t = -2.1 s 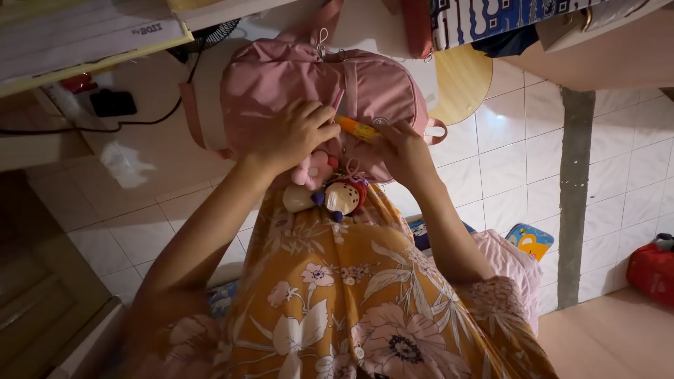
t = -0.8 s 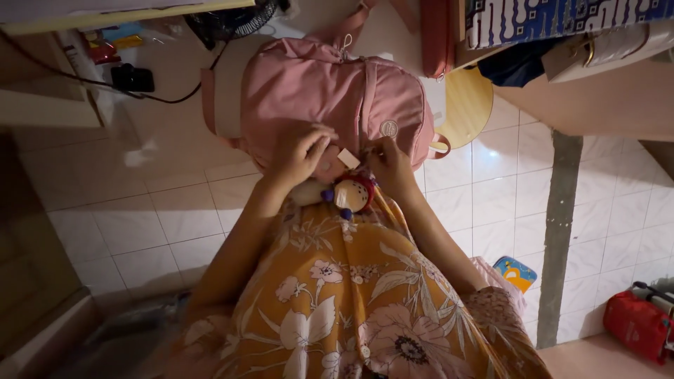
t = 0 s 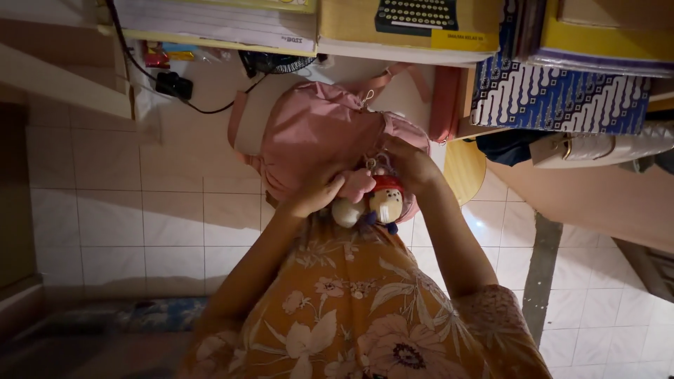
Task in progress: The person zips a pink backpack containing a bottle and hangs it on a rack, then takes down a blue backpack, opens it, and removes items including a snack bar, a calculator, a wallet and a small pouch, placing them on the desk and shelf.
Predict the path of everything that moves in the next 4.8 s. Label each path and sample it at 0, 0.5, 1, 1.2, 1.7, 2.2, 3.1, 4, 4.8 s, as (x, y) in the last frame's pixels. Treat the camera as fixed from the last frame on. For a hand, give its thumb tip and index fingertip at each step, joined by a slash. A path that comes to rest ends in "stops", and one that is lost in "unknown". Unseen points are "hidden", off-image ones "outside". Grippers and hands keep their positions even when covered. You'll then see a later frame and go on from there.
pink backpack: (339, 142) (334, 142) (335, 147) (335, 148) (329, 147) (324, 146) (333, 143) (327, 129) (331, 149)
bunch of plush keychains: (369, 197) (373, 189) (370, 184) (373, 184) (399, 179) (418, 162) (410, 147) (418, 111) (418, 111)
left hand: (345, 175)/(349, 169) (370, 195)/(366, 170) (351, 180)/(353, 149) (354, 184)/(352, 152) (364, 185)/(347, 150) (359, 190)/(344, 149) (359, 182)/(354, 178) (326, 168)/(324, 160) (316, 217)/(293, 197)
right hand: (387, 142)/(372, 141) (380, 153)/(376, 140) (390, 170)/(386, 154) (411, 143)/(403, 127) (389, 153)/(393, 130) (369, 182)/(365, 175) (385, 112)/(385, 103) (343, 10)/outside (393, 252)/(437, 216)

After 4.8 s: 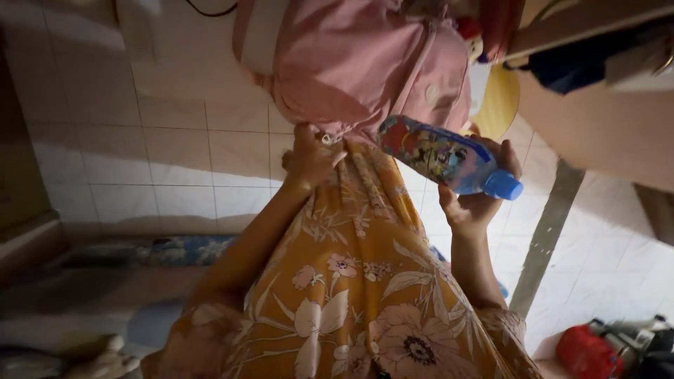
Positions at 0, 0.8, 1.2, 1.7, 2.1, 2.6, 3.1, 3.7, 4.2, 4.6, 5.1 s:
pink backpack: (363, 68) (370, 76) (370, 72) (372, 75) (377, 74) (384, 70) (388, 71) (397, 92) (407, 99) (427, 78) (471, 55)
blue cartoon water bottle: (448, 157) (439, 252) (458, 207) (463, 164) (502, 149) (494, 134) (472, 172) stops
left hand: (341, 150)/(315, 126) (339, 115)/(323, 99) (335, 132)/(322, 112) (331, 129)/(315, 114) (334, 128)/(321, 114) (349, 129)/(336, 116) (330, 107)/(302, 77) (319, 92)/(311, 75) (331, 126)/(331, 115) (339, 92)/(321, 49) (446, 45)/outside
right hand: (441, 189)/(498, 149) (379, 175)/(419, 160) (389, 150)/(406, 140) (370, 126)/(376, 115) (384, 128)/(388, 118) (385, 142)/(394, 126) (456, 124)/(451, 117) (457, 160)/(461, 170) (473, 157)/(482, 174) (471, 137)/(495, 135) (526, 77)/(567, 49)

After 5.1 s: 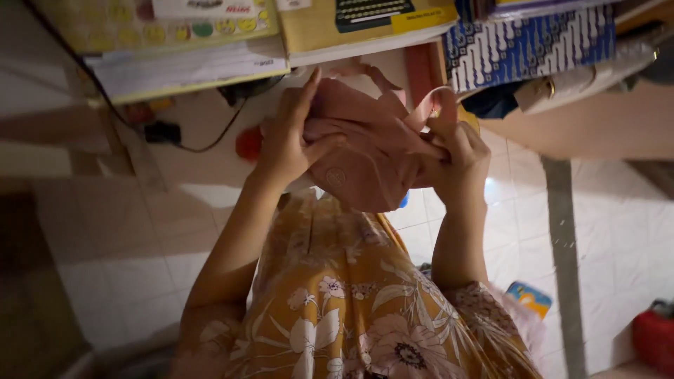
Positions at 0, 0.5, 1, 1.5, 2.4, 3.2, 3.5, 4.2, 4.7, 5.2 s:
pink backpack: (363, 142) (362, 149) (372, 231) (424, 306) outside (534, 341) (534, 323) (524, 337) outside outside
left hand: (344, 139)/(318, 69) (314, 114)/(319, 99) (308, 194)/(306, 202) (392, 278)/(390, 281) (496, 350)/(495, 348) (475, 308)/(472, 315) (454, 270)/(453, 280) (466, 284)/(462, 281) (448, 314)/(447, 312) (432, 313)/(428, 316)
right hand: (419, 142)/(431, 121) (397, 176)/(405, 159) (419, 270)/(408, 257) (468, 367)/(453, 355) outside (555, 344)/(563, 339) (532, 286)/(550, 286) (487, 308)/(511, 311) (478, 363)/(487, 365) (437, 369)/(434, 367)

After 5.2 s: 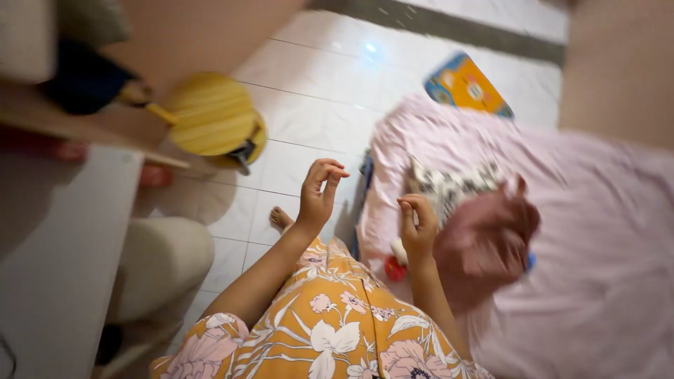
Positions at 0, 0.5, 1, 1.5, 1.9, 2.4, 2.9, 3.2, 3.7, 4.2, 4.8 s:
blue-grey bag: hidden outside outside outside outside outside outside outside outside outside (177, 94)
left hand: (339, 172)/(344, 177) (184, 148)/(201, 149) (69, 46)/(81, 40) outside unknown
right hand: (404, 202)/(401, 202) (290, 153)/(285, 149) outside unknown

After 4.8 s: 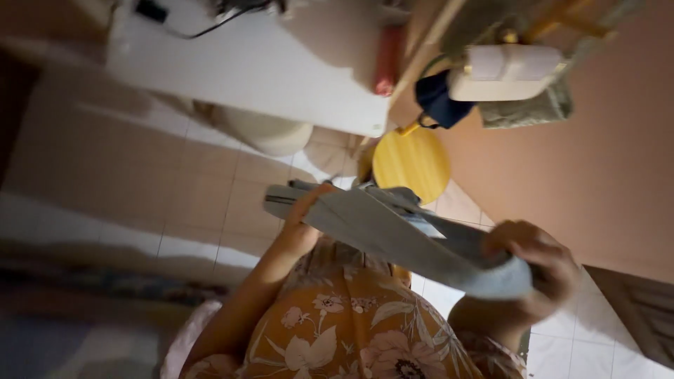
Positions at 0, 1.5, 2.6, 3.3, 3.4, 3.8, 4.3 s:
blue-grey bag: (369, 221) (160, 134) (187, 157) (193, 145) (197, 135) (210, 126) (217, 134)
left hand: (324, 205)/(341, 205) (108, 116)/(118, 94) (148, 127)/(153, 119) (194, 204)/(187, 139) (191, 182)/(191, 132) (231, 164)/(227, 131) (295, 115)/(279, 103)
right hand: (507, 281)/(515, 245) (252, 141)/(255, 120) (270, 124)/(283, 104) (273, 150)/(280, 144) (278, 132)/(284, 129) (295, 120)/(295, 123) (294, 121)/(291, 120)

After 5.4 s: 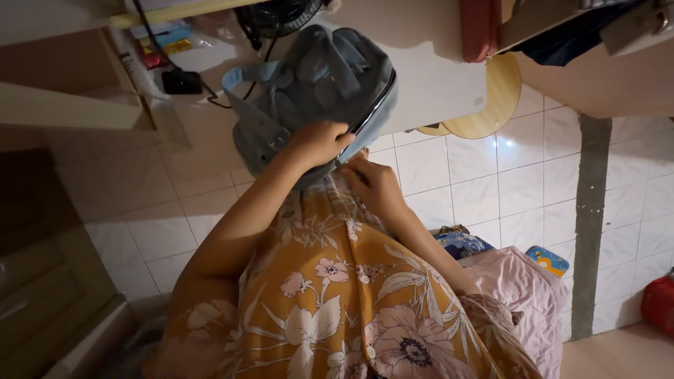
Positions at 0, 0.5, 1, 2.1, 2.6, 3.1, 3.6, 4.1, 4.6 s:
blue-grey bag: (316, 103) (342, 101) (334, 105) (315, 103) (323, 95) (319, 99) (325, 110) stops
white roll in plastic wrap: (145, 84) (145, 84) (145, 84) (145, 84) (145, 84) (145, 84) (176, 83) (183, 78) (184, 90)
left hand: (353, 136)/(338, 138) (351, 77)/(341, 75) (314, 116)/(313, 90) (311, 117)/(307, 89) (294, 118)/(297, 97) (314, 151)/(310, 134) (205, 131)/(181, 118) (211, 123)/(207, 119) (232, 138)/(223, 133)
right hand: (348, 173)/(345, 166) (319, 213)/(311, 207) (389, 136)/(400, 111) (368, 88)/(359, 76) (379, 71)/(372, 71) (313, 115)/(309, 113) (206, 102)/(210, 89) (199, 98)/(216, 95) (208, 113)/(214, 95)

